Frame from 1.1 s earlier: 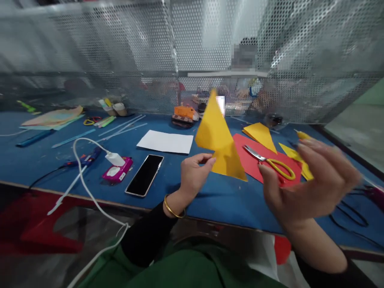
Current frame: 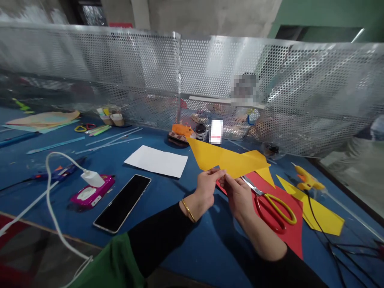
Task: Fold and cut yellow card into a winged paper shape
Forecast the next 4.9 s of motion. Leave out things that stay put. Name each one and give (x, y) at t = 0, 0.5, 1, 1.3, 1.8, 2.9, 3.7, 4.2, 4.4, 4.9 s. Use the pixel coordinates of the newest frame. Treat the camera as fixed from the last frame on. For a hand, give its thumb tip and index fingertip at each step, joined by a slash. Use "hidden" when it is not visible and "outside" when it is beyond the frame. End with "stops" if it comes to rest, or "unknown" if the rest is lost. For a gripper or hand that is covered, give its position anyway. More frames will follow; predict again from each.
folded yellow winged card: (224, 159) (225, 158) (226, 162) (229, 161) (208, 203) (206, 199) (208, 198) stops
left hand: (229, 171)/(222, 174) (221, 166)/(217, 167) (224, 169)/(220, 170) (227, 169)/(223, 169) (193, 201)/(198, 199) (231, 278)/(219, 218) (224, 266)/(220, 218) (224, 264)/(218, 219) (224, 265)/(217, 219) (234, 274)/(219, 218)
right hand: (224, 174)/(225, 178) (230, 171)/(232, 175) (229, 173)/(230, 174) (233, 170)/(233, 171) (225, 220)/(213, 208) (217, 203)/(225, 199) (222, 204)/(229, 199) (221, 203)/(228, 199) (222, 202)/(229, 199) (224, 204)/(228, 199)

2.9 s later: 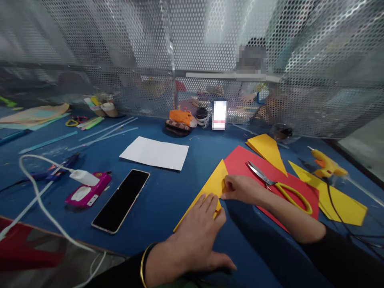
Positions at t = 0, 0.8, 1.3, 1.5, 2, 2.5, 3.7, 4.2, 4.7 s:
left hand: (239, 274)/(225, 211) (231, 259)/(226, 210) (231, 258)/(223, 211) (231, 259)/(223, 211) (242, 271)/(225, 211) (244, 270)/(225, 211) (243, 271)/(225, 211) (243, 271)/(225, 210) (240, 270)/(225, 211)

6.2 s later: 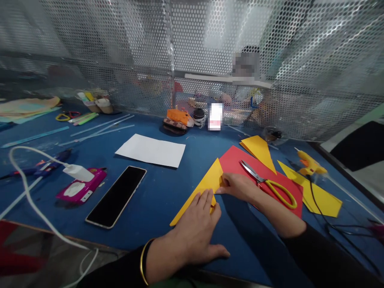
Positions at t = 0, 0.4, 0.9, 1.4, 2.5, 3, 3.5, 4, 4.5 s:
left hand: (232, 257)/(218, 205) (231, 257)/(219, 205) (232, 254)/(219, 205) (233, 256)/(218, 208) (231, 251)/(213, 211) (230, 249)/(213, 211) (227, 245)/(214, 210) (228, 243)/(213, 207) (227, 245)/(213, 207)
right hand: (218, 190)/(228, 187) (221, 192)/(229, 187) (221, 191)/(228, 187) (224, 196)/(230, 197) (217, 202)/(225, 200) (216, 203)/(224, 201) (226, 218)/(217, 205) (223, 214)/(212, 197) (224, 214)/(213, 198)

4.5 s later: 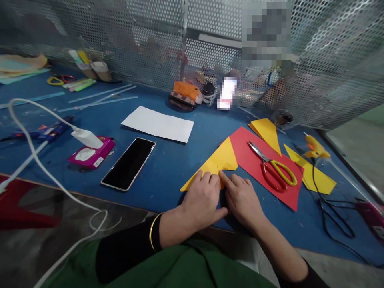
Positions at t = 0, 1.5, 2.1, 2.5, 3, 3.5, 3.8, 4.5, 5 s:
folded yellow winged card: (215, 164) (215, 162) (215, 163) (215, 162) (216, 160) (216, 161) (216, 160) (219, 159) (214, 173)
left hand: (230, 208)/(219, 178) (225, 205)/(219, 180) (226, 206)/(219, 179) (225, 207)/(219, 181) (222, 182)/(220, 172) (219, 186)/(219, 174) (219, 185)/(224, 167) (212, 168)/(218, 159) (207, 171)/(203, 175)
right hand: (228, 185)/(218, 171) (224, 186)/(216, 172) (226, 184)/(217, 171) (229, 195)/(219, 182) (228, 180)/(220, 169) (232, 179)/(226, 166) (234, 178)/(231, 165) (243, 173)/(243, 162) (231, 182)/(223, 177)

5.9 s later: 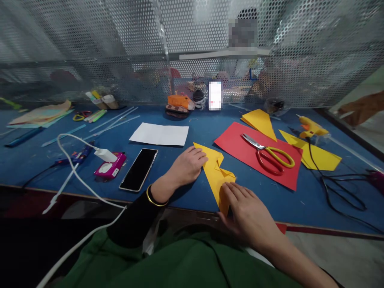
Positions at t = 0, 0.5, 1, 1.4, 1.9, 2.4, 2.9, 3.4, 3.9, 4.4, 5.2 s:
folded yellow winged card: (215, 170) (215, 178) (221, 181) stops
left hand: (200, 167)/(208, 163) (208, 181)/(214, 176) (215, 187)/(214, 190) (218, 194)/(216, 195) (221, 191)/(220, 193) (221, 185)/(218, 191) (221, 187)/(217, 192) (223, 188)/(222, 192) (223, 187)/(220, 192) (222, 188)/(220, 191) (221, 184)/(218, 190)
right hand: (225, 206)/(221, 187) (253, 211)/(237, 198) (268, 201)/(255, 194) (242, 198)/(235, 195) (235, 195)/(229, 192) (231, 188)/(232, 192) (231, 189)/(232, 192) (229, 190)/(229, 191) stops

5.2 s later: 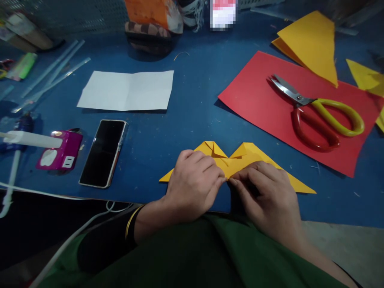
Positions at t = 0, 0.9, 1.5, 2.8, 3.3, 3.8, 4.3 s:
left hand: (225, 174)/(219, 181) (224, 174)/(217, 179) (225, 179)/(220, 184) (223, 174)/(216, 177) (212, 176)/(209, 180) (227, 206)/(231, 190) (230, 210)/(231, 190)

